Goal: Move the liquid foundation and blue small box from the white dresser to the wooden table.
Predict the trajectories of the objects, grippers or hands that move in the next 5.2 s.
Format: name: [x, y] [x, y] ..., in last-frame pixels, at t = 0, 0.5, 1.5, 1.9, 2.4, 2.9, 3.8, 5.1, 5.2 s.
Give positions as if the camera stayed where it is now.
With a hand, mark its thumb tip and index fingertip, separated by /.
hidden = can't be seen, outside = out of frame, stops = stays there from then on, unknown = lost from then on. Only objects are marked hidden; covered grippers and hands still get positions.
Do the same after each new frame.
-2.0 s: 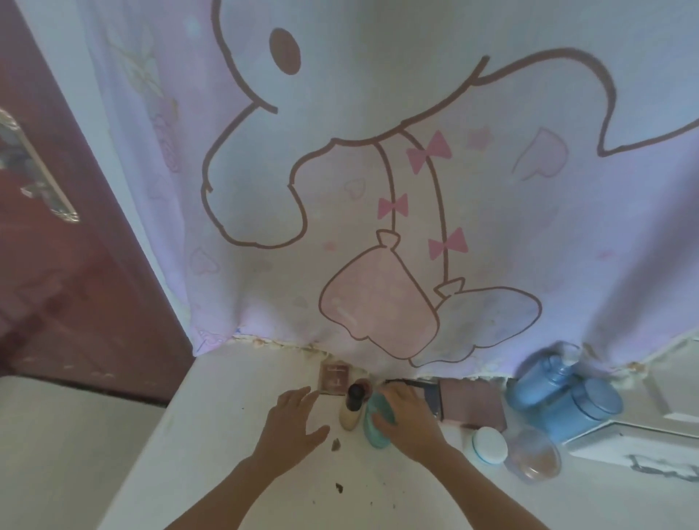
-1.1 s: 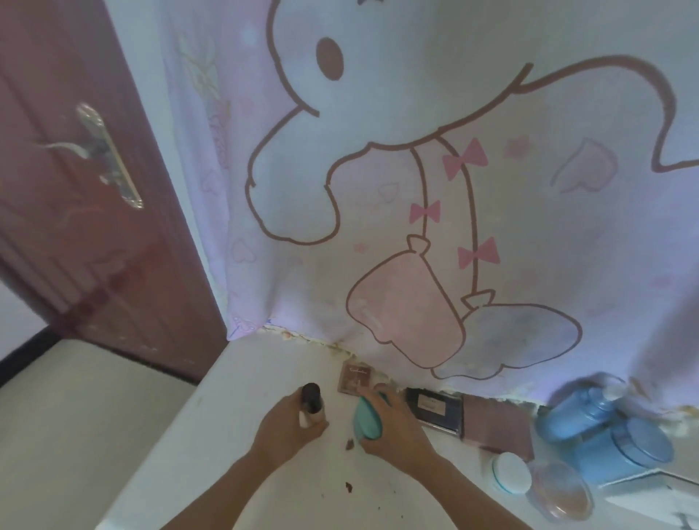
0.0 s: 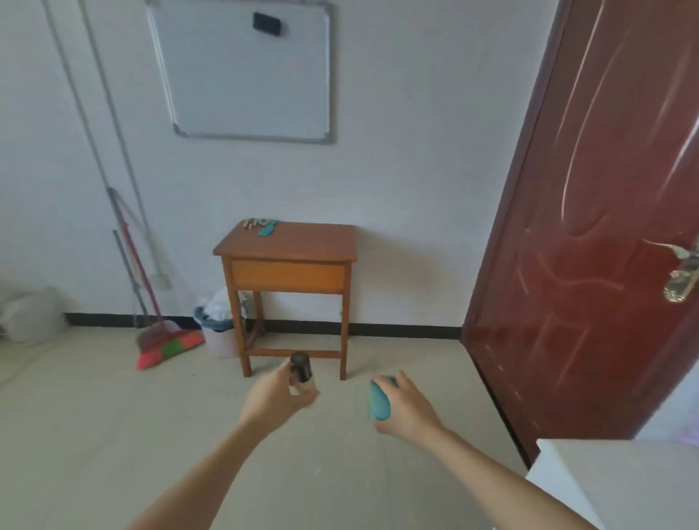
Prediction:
liquid foundation bottle with black cap: [301, 373] [160, 355] [217, 255] [245, 241] [273, 215] [276, 217] [283, 215] stops
small round blue box: [379, 400] [251, 340] [262, 254] [283, 247] [303, 224] [300, 223] [292, 218] stops
left hand: [317, 389]/[305, 377] [177, 367]/[162, 356] [227, 261]/[220, 256] [253, 245]/[247, 243] [280, 220]/[276, 216] [283, 221]/[278, 217] [286, 217]/[283, 214] [289, 212]/[287, 208] [294, 210]/[294, 206]
right hand: [372, 418]/[367, 369] [245, 356]/[244, 314] [257, 261]/[258, 244] [277, 253]/[282, 238] [299, 228]/[302, 216] [296, 226]/[299, 215] [287, 222]/[292, 214] [307, 219]/[313, 213] [312, 219]/[320, 214]

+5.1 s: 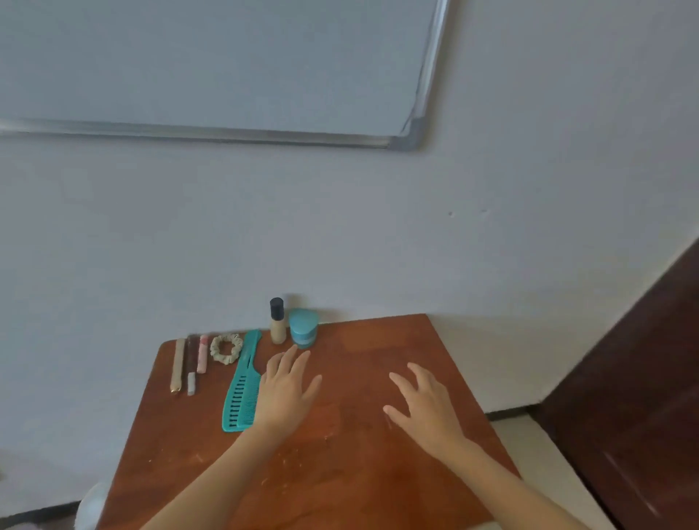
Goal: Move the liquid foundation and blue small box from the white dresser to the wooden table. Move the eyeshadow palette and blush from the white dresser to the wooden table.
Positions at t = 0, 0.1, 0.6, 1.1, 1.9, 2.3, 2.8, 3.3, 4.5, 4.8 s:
left hand: [319, 369]/[306, 343] [338, 369]/[330, 341] outside/[478, 477] unknown
right hand: [383, 396]/[389, 362] [405, 405]/[417, 372] outside unknown

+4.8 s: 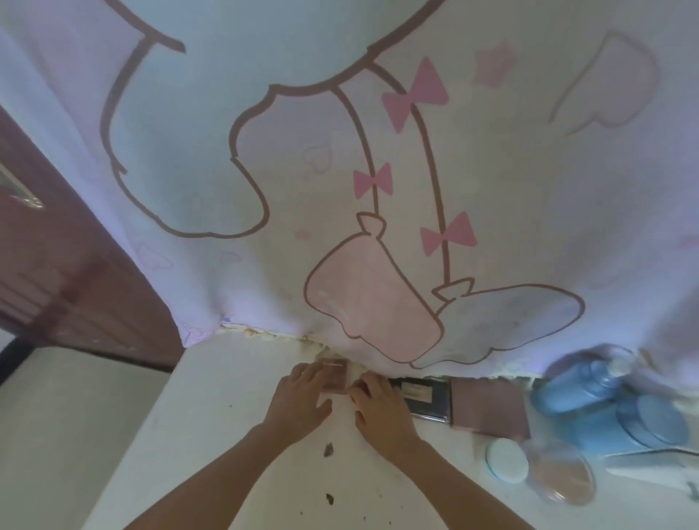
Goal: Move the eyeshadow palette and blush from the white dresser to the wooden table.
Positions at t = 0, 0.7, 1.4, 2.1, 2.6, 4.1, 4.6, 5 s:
small square eyeshadow palette with clear lid: [334, 376] [304, 390] outside hidden hidden hidden hidden hidden
small round red blush pot: [359, 387] [349, 407] outside hidden hidden hidden hidden hidden
left hand: [329, 433]/[333, 388] [305, 419]/[302, 384] outside unknown
right hand: [356, 443]/[353, 412] [347, 441]/[333, 405] outside unknown

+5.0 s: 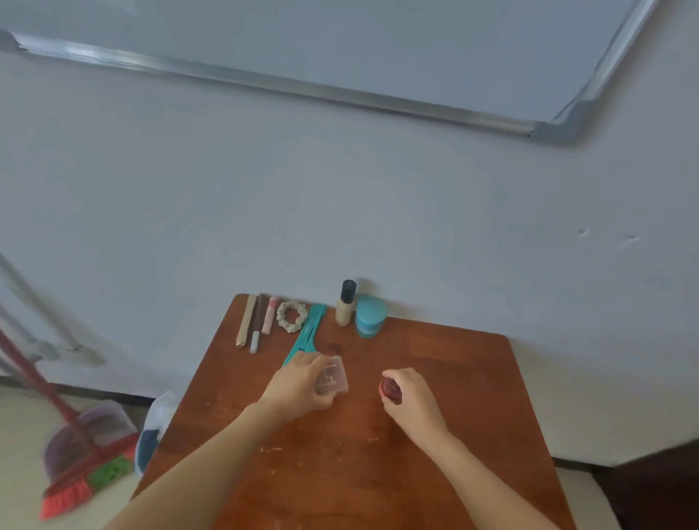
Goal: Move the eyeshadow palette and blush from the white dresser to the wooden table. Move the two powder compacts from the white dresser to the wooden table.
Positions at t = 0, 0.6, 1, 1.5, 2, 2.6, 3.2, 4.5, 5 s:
small square eyeshadow palette with clear lid: [331, 377] [340, 345] [338, 345] [337, 343] [337, 343] hidden hidden hidden hidden
small round red blush pot: [390, 389] [367, 350] [363, 346] [364, 347] [364, 347] hidden hidden hidden hidden
left hand: [335, 387]/[337, 353] [330, 365]/[342, 340] [325, 375]/[330, 349] [342, 361]/[337, 337] [423, 456]/[418, 413] outside unknown
right hand: [383, 393]/[380, 370] [363, 353]/[365, 335] [358, 354]/[362, 333] [398, 371]/[402, 343] [479, 481]/[494, 448] outside unknown

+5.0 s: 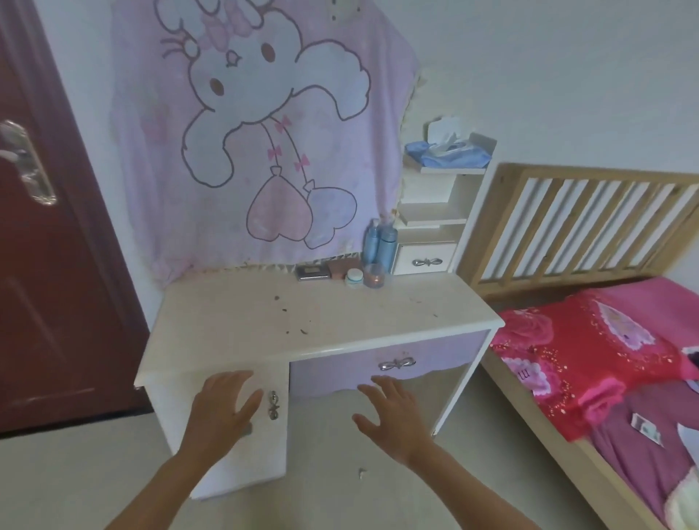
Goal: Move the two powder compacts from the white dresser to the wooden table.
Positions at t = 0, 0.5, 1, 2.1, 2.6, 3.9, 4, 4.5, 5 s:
black powder compact with label: [312, 272] [312, 272] [312, 272] [318, 275] [307, 284] [231, 311] [221, 321] [190, 498] outside
pinkish-brown powder compact: [343, 268] [343, 268] [343, 268] [338, 267] [329, 273] [267, 281] [258, 288] [236, 388] outside
left hand: [258, 391]/[251, 374] [276, 313]/[268, 315] [293, 275]/[283, 288] [323, 296]/[318, 283] [311, 304]/[309, 289] [240, 312]/[217, 292] [234, 320]/[205, 303] [218, 488]/[148, 479] outside
right hand: [353, 417]/[358, 391] [331, 333]/[334, 321] [340, 279]/[341, 272] [339, 275]/[328, 264] [334, 281]/[316, 268] [277, 293]/[246, 277] [269, 301]/[235, 284] [254, 396]/[190, 397] outside

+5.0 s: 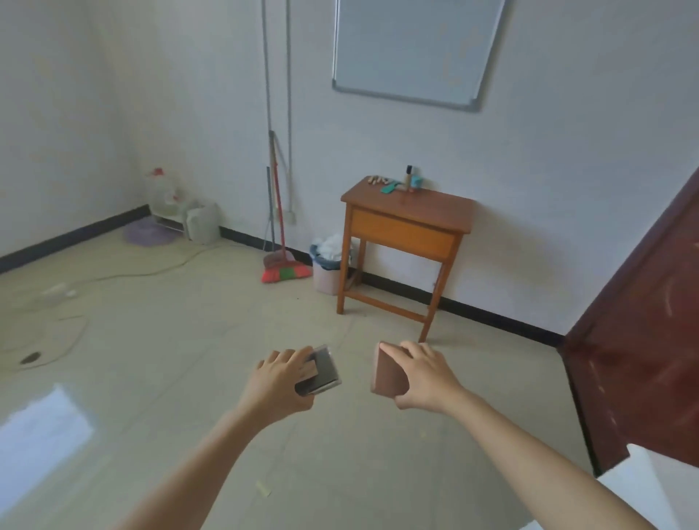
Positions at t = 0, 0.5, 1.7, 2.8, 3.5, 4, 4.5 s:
black powder compact with label: [316, 373] [325, 290] [362, 204] [425, 185] [436, 189] stops
pinkish-brown powder compact: [390, 372] [379, 285] [396, 213] [446, 189] stops
left hand: [313, 386]/[315, 339] [322, 303]/[320, 271] [362, 214]/[363, 199] [423, 192]/[428, 184] [432, 194]/[438, 188] [431, 194]/[437, 191] [429, 188]/[436, 187]
right hand: [391, 396]/[380, 337] [378, 303]/[370, 264] [394, 224]/[394, 205] [445, 197]/[447, 185] [452, 198]/[449, 188] [448, 199]/[443, 191] [447, 192]/[446, 187]

